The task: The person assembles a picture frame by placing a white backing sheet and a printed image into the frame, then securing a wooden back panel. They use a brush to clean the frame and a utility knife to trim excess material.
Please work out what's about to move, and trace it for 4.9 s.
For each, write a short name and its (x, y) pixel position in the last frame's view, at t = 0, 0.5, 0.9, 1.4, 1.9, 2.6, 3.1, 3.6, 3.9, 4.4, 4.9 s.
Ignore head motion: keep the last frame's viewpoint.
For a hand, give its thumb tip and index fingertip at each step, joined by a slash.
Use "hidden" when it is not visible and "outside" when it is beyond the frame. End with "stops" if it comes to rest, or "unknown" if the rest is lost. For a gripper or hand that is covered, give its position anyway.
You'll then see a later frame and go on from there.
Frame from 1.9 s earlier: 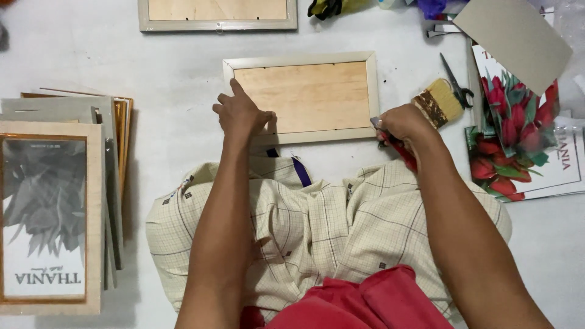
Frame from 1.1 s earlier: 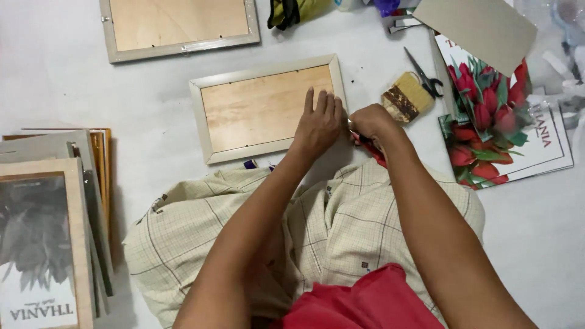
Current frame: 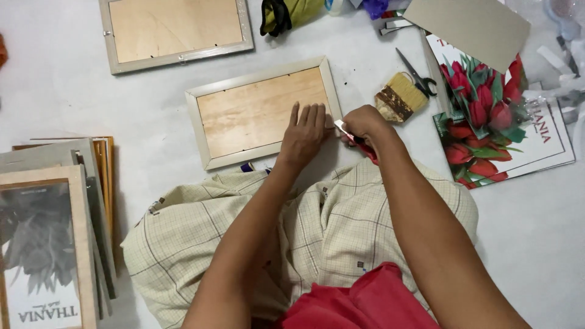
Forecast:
plywood back panel: (264, 112) (259, 110) (262, 107) (258, 108) (261, 107) (260, 106) (270, 105) (157, 16) (112, 72) (140, 46) (140, 46)
left hand: (329, 124)/(322, 103) (320, 127)/(325, 110) (317, 125)/(324, 112) (315, 123)/(318, 112) (319, 123)/(314, 119) (188, 123)/(180, 116) (194, 110)/(195, 126) (147, 101)/(151, 102) (133, 125)/(143, 114) (199, 112)/(180, 111) (202, 119)/(200, 124)
right hand: (343, 134)/(349, 137) (343, 129)/(345, 129) (343, 98)/(351, 93) (335, 112)/(336, 119) (324, 107)/(333, 119) (323, 110)/(336, 119) (339, 92)/(340, 98) (352, 64)/(345, 73) (345, 81)/(342, 82) (332, 97)/(328, 97) (327, 100)/(326, 100)

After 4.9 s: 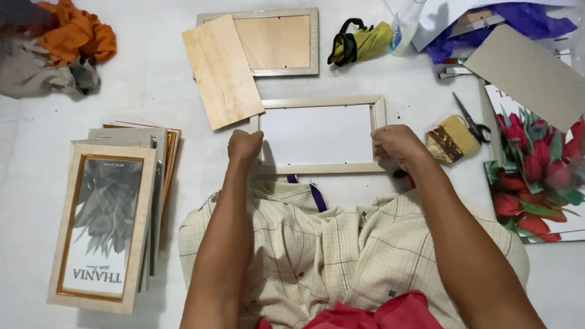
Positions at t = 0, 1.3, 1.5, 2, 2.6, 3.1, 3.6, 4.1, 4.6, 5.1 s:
cream picture frame with clear pane: (318, 135) (326, 135) (323, 136) (323, 135) (328, 130) (331, 132) (333, 132) (333, 143) (320, 137) (323, 138)
plywood back panel: (222, 72) (214, 73) (209, 78) (222, 84) stops
white sheet with grey flower print: (316, 135) (316, 135) (316, 135) (316, 135) (325, 130) (322, 132) (326, 134) (409, 114) (458, 107) (467, 112)
left hand: (257, 139)/(254, 143) (193, 117)/(182, 114) (176, 124)/(174, 116) (240, 112)/(234, 110) (292, 145)/(274, 139) (290, 140)/(271, 135) (285, 134)/(263, 124) (273, 144)/(255, 131) (285, 156)/(274, 136) (288, 152)/(273, 133)
right hand: (373, 138)/(372, 137) (370, 138)/(380, 136) (372, 139)/(380, 136) (372, 137)/(379, 135) (371, 135)/(380, 132) (361, 138)/(365, 139) (381, 138)/(382, 142) (467, 112)/(470, 113) (506, 146)/(505, 138) (499, 137)/(534, 130)

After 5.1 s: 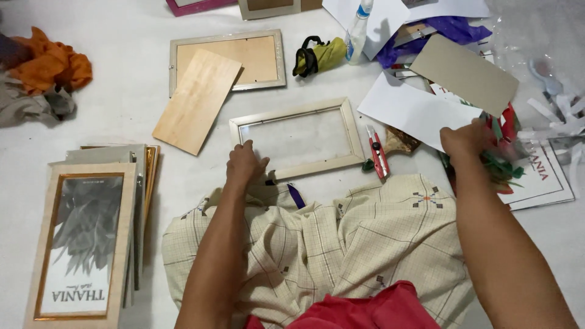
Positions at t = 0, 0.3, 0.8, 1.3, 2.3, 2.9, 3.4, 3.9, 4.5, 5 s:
cream picture frame with clear pane: (297, 141) (297, 143) (299, 146) (297, 151) (301, 151) (299, 153) (306, 144) (305, 144) (305, 146) (301, 151)
white sheet with grey flower print: (419, 111) (415, 112) (400, 105) stops
left hand: (265, 160)/(250, 144) (262, 157)/(242, 141) (262, 152)/(237, 137) (263, 150)/(236, 134) (261, 156)/(231, 141) (263, 162)/(233, 140) (247, 157)/(242, 155) (282, 182)/(277, 169) (285, 165)/(268, 159) (202, 140)/(190, 164)
right hand: (448, 131)/(475, 124) (425, 129)/(439, 116) (371, 131)/(366, 122) (365, 131)/(365, 127) (329, 128)/(328, 113) (320, 124)/(323, 114) (339, 189)/(334, 170) (333, 177)/(334, 165) (329, 179)/(333, 163) (347, 146)/(353, 133)

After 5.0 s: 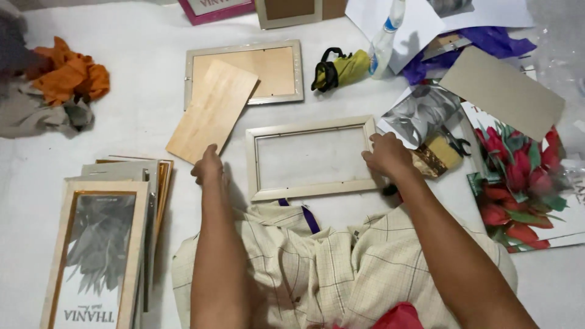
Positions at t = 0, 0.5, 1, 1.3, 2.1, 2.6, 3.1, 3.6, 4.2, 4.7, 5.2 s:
plywood back panel: (212, 113) (211, 105) (268, 75) (277, 57) (267, 68) stops
wide paintbrush: (430, 160) (430, 160) (430, 160) (430, 160) (430, 160) (430, 160) (442, 158) (474, 175) (426, 150) (278, 162) (292, 162)
left hand: (215, 144)/(203, 167) (190, 149)/(196, 153) (218, 114)/(222, 113) (233, 96)/(237, 96) (277, 180)/(247, 162) (275, 186)/(248, 162) (271, 186)/(245, 161) (267, 183)/(247, 162) (267, 187)/(243, 160) (259, 189)/(241, 162) (258, 184)/(242, 163)
right hand: (365, 155)/(372, 141) (359, 153)/(366, 140) (353, 153)/(354, 139) (353, 153)/(354, 139) (384, 158)/(382, 145) (401, 159)/(400, 148) (421, 179)/(410, 172) (424, 179)/(432, 173) (437, 135)/(442, 142) (278, 147)/(284, 151) (295, 150)/(296, 151)

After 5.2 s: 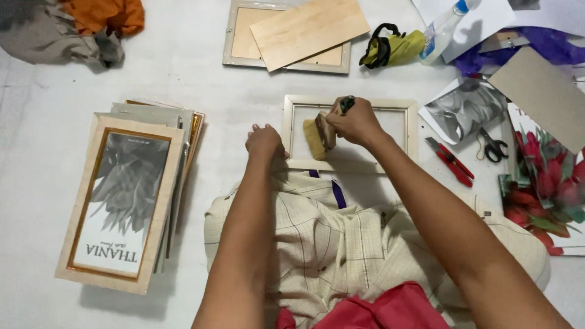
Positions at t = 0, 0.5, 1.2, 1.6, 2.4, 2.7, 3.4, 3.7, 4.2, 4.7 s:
wide paintbrush: (324, 131) (400, 144) (386, 132) (399, 120) (322, 130) (306, 118) (409, 121) (427, 117) (417, 119) (333, 123)
left hand: (282, 149)/(266, 125) (284, 154)/(267, 125) (287, 155)/(268, 126) (284, 151)/(268, 123) (283, 141)/(270, 125) (274, 126)/(269, 126) (282, 149)/(269, 128) (280, 147)/(269, 130) (284, 147)/(271, 128) (285, 145)/(270, 126)
right hand: (333, 118)/(333, 120) (409, 136)/(409, 131) (406, 127)/(404, 122) (415, 114)/(416, 111) (332, 120)/(334, 120) (313, 103)/(313, 106) (420, 122)/(419, 113) (434, 118)/(437, 112) (419, 114)/(421, 110) (347, 120)/(346, 112)

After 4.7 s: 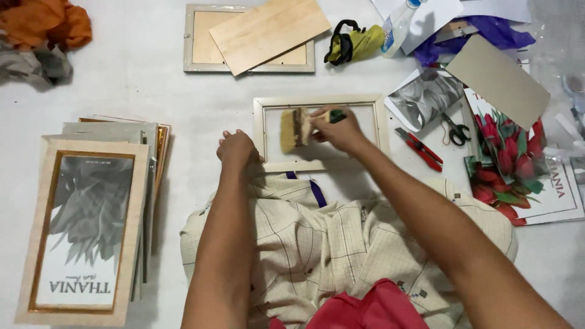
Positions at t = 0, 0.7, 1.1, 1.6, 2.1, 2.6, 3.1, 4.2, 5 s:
wide paintbrush: (301, 127) (383, 126) (367, 132) (358, 121) (313, 129) (330, 124) (381, 116) (465, 129) (468, 161)
left hand: (255, 152)/(237, 134) (257, 157)/(239, 134) (257, 156)/(236, 130) (254, 157)/(231, 128) (257, 157)/(232, 134) (243, 135)/(237, 135) (245, 138)/(237, 132) (259, 151)/(230, 130) (257, 154)/(231, 133)
right hand: (314, 122)/(312, 115) (392, 125)/(390, 118) (380, 128)/(379, 122) (369, 120)/(367, 117) (326, 123)/(324, 120) (335, 118)/(338, 112) (402, 115)/(403, 110) (430, 106)/(439, 108) (396, 122)/(434, 102)

